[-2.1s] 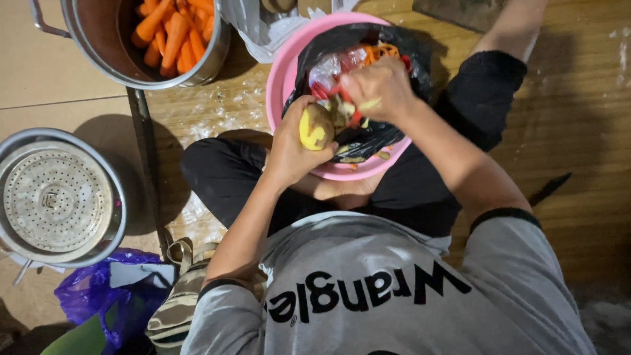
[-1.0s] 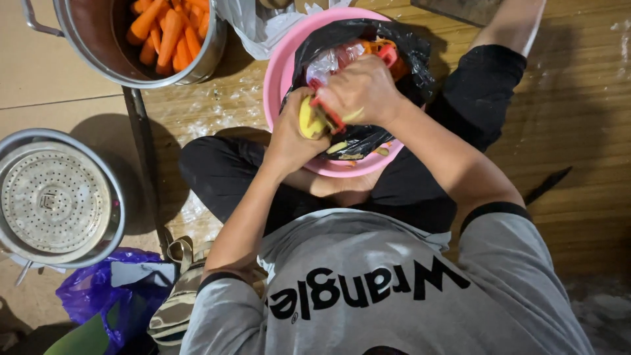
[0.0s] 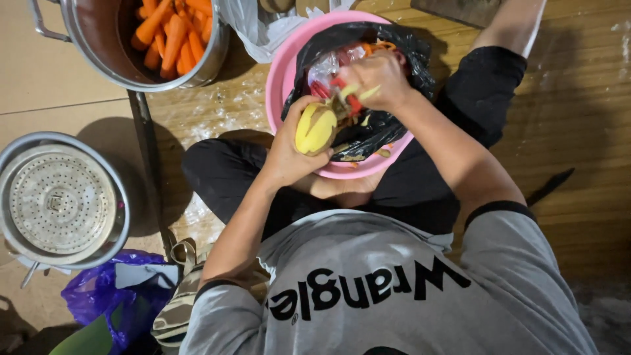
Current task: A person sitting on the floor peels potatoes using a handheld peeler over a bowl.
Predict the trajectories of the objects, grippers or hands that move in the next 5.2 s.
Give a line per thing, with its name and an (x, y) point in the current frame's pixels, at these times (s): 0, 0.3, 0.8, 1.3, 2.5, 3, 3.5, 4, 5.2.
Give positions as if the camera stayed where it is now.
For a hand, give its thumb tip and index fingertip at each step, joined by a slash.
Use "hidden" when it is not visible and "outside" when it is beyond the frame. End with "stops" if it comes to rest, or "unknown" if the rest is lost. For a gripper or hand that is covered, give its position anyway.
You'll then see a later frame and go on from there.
yellow peeled potato: (315, 129) (314, 129) (312, 124) (309, 120) (305, 103) (312, 121) (308, 124) (304, 120) (311, 122)
red handheld peeler: (351, 94) (334, 119) (336, 111) (338, 104) (348, 102) (333, 116) (348, 100) (348, 102) (334, 108)
left hand: (326, 153)/(316, 100) (326, 148)/(314, 98) (328, 144)/(312, 96) (323, 140)/(304, 88) (321, 117)/(294, 84) (336, 143)/(320, 101) (324, 135)/(305, 94) (321, 133)/(298, 92) (314, 143)/(303, 99)
right hand: (336, 76)/(355, 83) (318, 94)/(338, 106) (324, 86)/(341, 95) (328, 81)/(340, 90) (338, 68)/(340, 97) (322, 91)/(349, 103) (346, 73)/(361, 91) (344, 79)/(357, 93) (326, 80)/(344, 103)

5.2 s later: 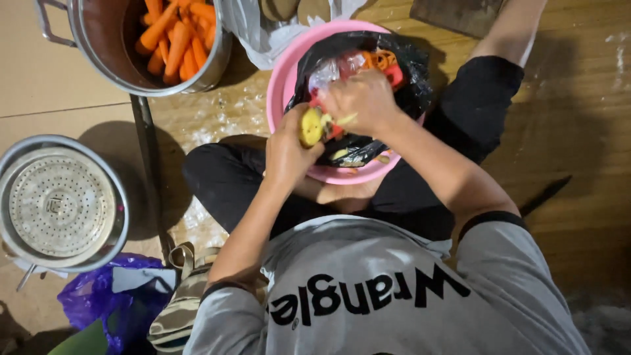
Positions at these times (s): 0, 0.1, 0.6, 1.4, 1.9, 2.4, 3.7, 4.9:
red handheld peeler: (335, 113) (330, 118) (331, 114) (360, 82) (356, 89) (329, 118) (336, 109) (352, 96)
right hand: (328, 85)/(346, 109) (321, 87)/(340, 98) (317, 86)/(341, 102) (345, 66)/(365, 77) (341, 83)/(357, 90) (316, 103)/(335, 109) (330, 80)/(348, 95) (344, 73)/(362, 85)

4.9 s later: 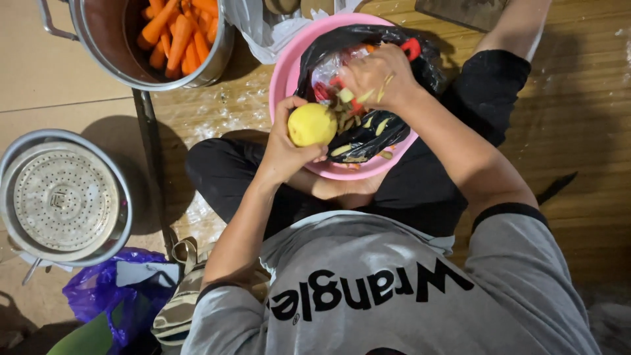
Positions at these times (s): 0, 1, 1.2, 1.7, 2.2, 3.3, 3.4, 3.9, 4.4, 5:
yellow peeled potato: (312, 125) (303, 122) (305, 127) (298, 124) (303, 121) (175, 64) (128, 32) (79, 40) stops
red handheld peeler: (353, 91) (331, 106) (351, 90) (345, 94) (339, 101) (352, 81) (345, 77) (339, 75) (345, 74) (380, 54)
pink basin lined with a black bag: (350, 97) (350, 97) (350, 97) (350, 97) (350, 97) (350, 97) (350, 97) (350, 97) (349, 80) (366, 64)
white plastic bag of potatoes: (286, 15) (286, 15) (286, 15) (286, 15) (286, 15) (286, 15) (286, 15) (286, 15) (286, 15) (244, 30)
left hand: (322, 151)/(303, 105) (318, 136)/(298, 102) (316, 147)/(298, 107) (313, 141)/(295, 107) (315, 141)/(296, 101) (202, 66)/(179, 41) (153, 29)/(150, 10) (161, 23)/(133, 5) (291, 110)/(275, 95) (267, 65)/(266, 64)
right hand: (345, 67)/(362, 80) (315, 85)/(333, 93) (350, 56)/(368, 81) (342, 73)/(354, 75) (336, 71)/(353, 91) (338, 92)/(363, 78) (338, 87)/(355, 76) (351, 88)/(351, 77) (353, 81)/(360, 64) (381, 69)/(382, 32)

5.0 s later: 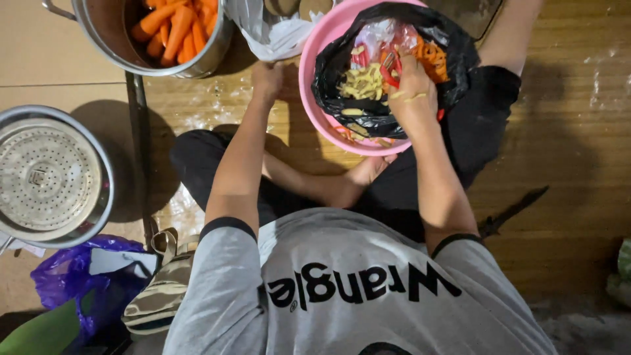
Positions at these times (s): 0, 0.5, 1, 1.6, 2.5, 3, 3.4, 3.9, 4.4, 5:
red handheld peeler: (393, 70) (382, 79) (377, 78) (379, 70) (397, 55) (384, 60) (397, 73) (419, 95) (402, 188) (434, 60)
pink basin lined with a black bag: (382, 75) (366, 80) (365, 73) (362, 80) (367, 79) stops
white plastic bag of potatoes: (279, 20) (272, 5) outside outside (291, 23) outside outside stops
left hand: (281, 66)/(279, 64) (303, 11)/(298, 2) (325, 18)/(315, 2) (316, 36)/(303, 24) (324, 56)/(315, 40) (299, 98)/(291, 76) (343, 143)/(347, 139) (378, 153)/(379, 154) (401, 195)/(396, 189) (391, 175)/(371, 174)
right hand: (392, 84)/(399, 50) (383, 92)/(390, 82) (375, 91)/(381, 78) (372, 76)/(376, 66) (391, 66)/(401, 35) (397, 67)/(399, 60) unknown

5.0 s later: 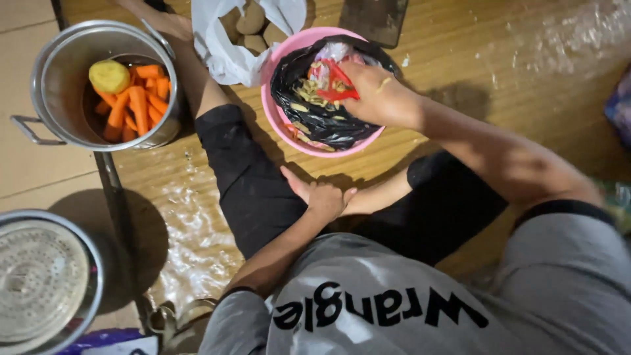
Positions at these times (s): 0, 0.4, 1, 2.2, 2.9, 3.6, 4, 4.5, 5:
brown oval potato: (250, 18) (250, 18) (250, 18) (250, 18) (250, 18) hidden hidden hidden outside
red handheld peeler: (341, 87) (327, 107) (325, 92) (265, 110) (286, 82) (408, 47) (398, 103) (414, 69) (325, 118)
pink basin lined with a black bag: (327, 92) (325, 92) (316, 99) (316, 99) (316, 99) (316, 99) (310, 97) (310, 101) (317, 103)
dark rectangular cutting board: (374, 20) (374, 20) (374, 20) (399, 7) (403, 147) stops
left hand: (352, 193)/(336, 197) (342, 170)/(341, 174) (340, 106)/(335, 86) (297, 123)/(299, 116) (313, 111)/(311, 101) (311, 135)/(311, 122) (312, 137)/(311, 120) (300, 148)/(301, 144) (240, 2)/outside
right hand: (348, 104)/(340, 79) (316, 88)/(315, 97) (334, 99)/(335, 94) (410, 39)/(419, 47) (496, 170)/(495, 168) (402, 67)/(404, 45) (391, 110)/(391, 107) (406, 91)/(416, 96) (317, 126)/(313, 115)

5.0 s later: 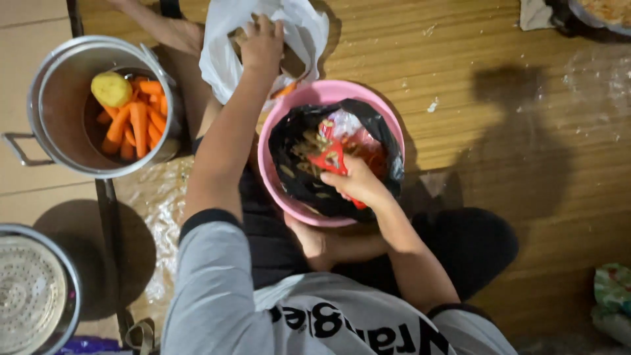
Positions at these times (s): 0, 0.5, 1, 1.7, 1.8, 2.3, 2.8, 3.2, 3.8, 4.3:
brown oval potato: (258, 44) (291, 82) (304, 173) (320, 179) (320, 178) (321, 172) (318, 169) (312, 166) (312, 171) (320, 182)
red handheld peeler: (337, 170) (364, 161) (353, 150) (328, 178) (326, 179) (327, 173) (326, 172) (333, 160) (330, 157) (322, 178)
left hand: (272, 49)/(271, 27) (308, 110)/(282, 69) (300, 171)/(311, 163) (319, 197)/(307, 163) (316, 195)/(307, 165) (317, 192)/(307, 161) (317, 193)/(307, 161) (314, 192)/(297, 162) (307, 189)/(288, 169) (318, 206)/(307, 176)
right hand: (328, 177)/(326, 165) (358, 155)/(356, 157) (355, 135)/(348, 145) (322, 157)/(338, 171) (321, 156)/(337, 170) (328, 150)/(342, 170) (329, 151)/(342, 171) (339, 144)/(352, 165) (333, 147)/(344, 162) (324, 165)/(324, 175)

